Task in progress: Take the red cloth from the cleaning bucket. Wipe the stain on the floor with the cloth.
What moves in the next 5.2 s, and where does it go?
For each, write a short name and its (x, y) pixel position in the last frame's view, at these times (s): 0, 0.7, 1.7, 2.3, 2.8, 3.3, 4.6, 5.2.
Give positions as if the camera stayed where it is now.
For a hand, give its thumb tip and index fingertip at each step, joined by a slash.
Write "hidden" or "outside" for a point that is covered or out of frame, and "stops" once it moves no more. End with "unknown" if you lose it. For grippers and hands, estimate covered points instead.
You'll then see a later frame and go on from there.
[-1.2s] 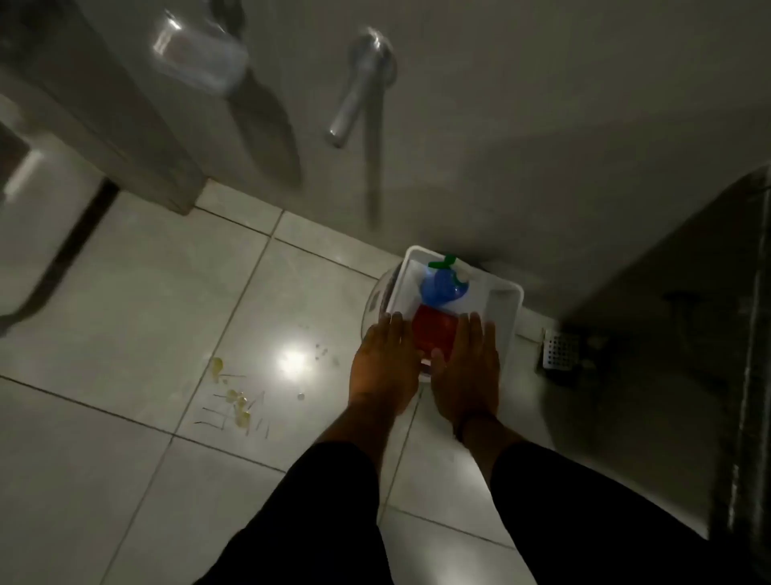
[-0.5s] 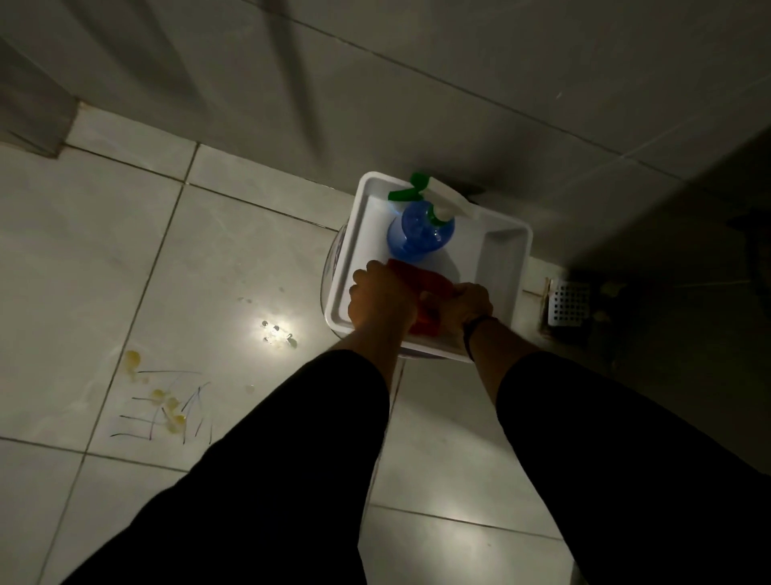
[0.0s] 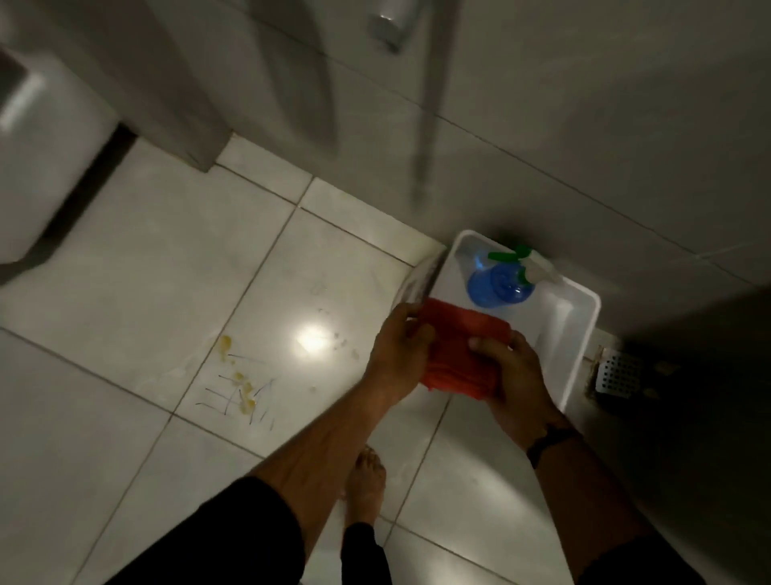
red cloth: (463, 349) (254, 391) (248, 418) (225, 377) (264, 359) (229, 338) (278, 403) (252, 342)
left hand: (424, 332)/(430, 317) (184, 451)/(156, 444) (200, 444)/(169, 437) stops
right hand: (466, 344)/(470, 324) (244, 385)/(244, 369) (246, 431)/(228, 405) (226, 407)/(207, 379) (257, 378)/(255, 346) (231, 368)/(220, 338) (281, 424)/(259, 400) (247, 360)/(243, 330)

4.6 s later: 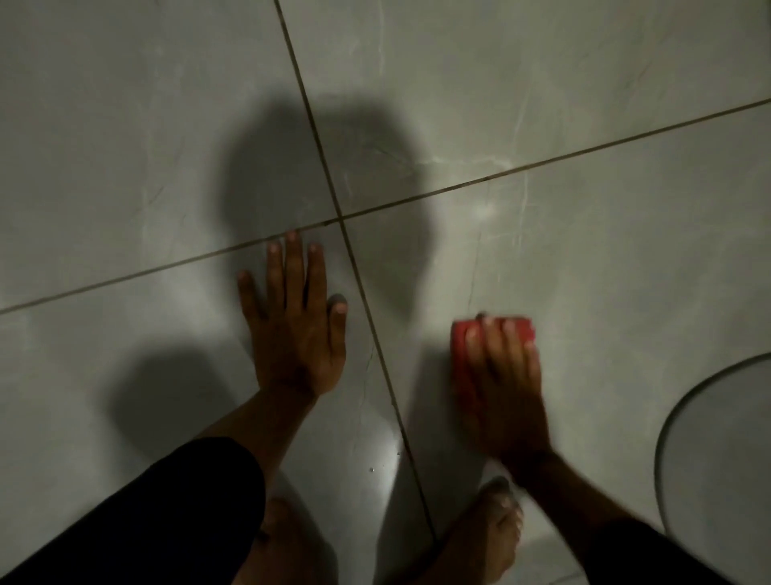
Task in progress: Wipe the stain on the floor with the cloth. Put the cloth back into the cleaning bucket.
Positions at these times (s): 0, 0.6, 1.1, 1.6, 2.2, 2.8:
red cloth: (492, 356) (551, 236) (436, 318) outside outside outside
left hand: (332, 299)/(304, 247) (332, 300)/(303, 247) (357, 301)/(333, 264) outside outside outside
right hand: (452, 378)/(466, 323) (508, 252)/(544, 203) (449, 325)/(424, 296) outside outside outside

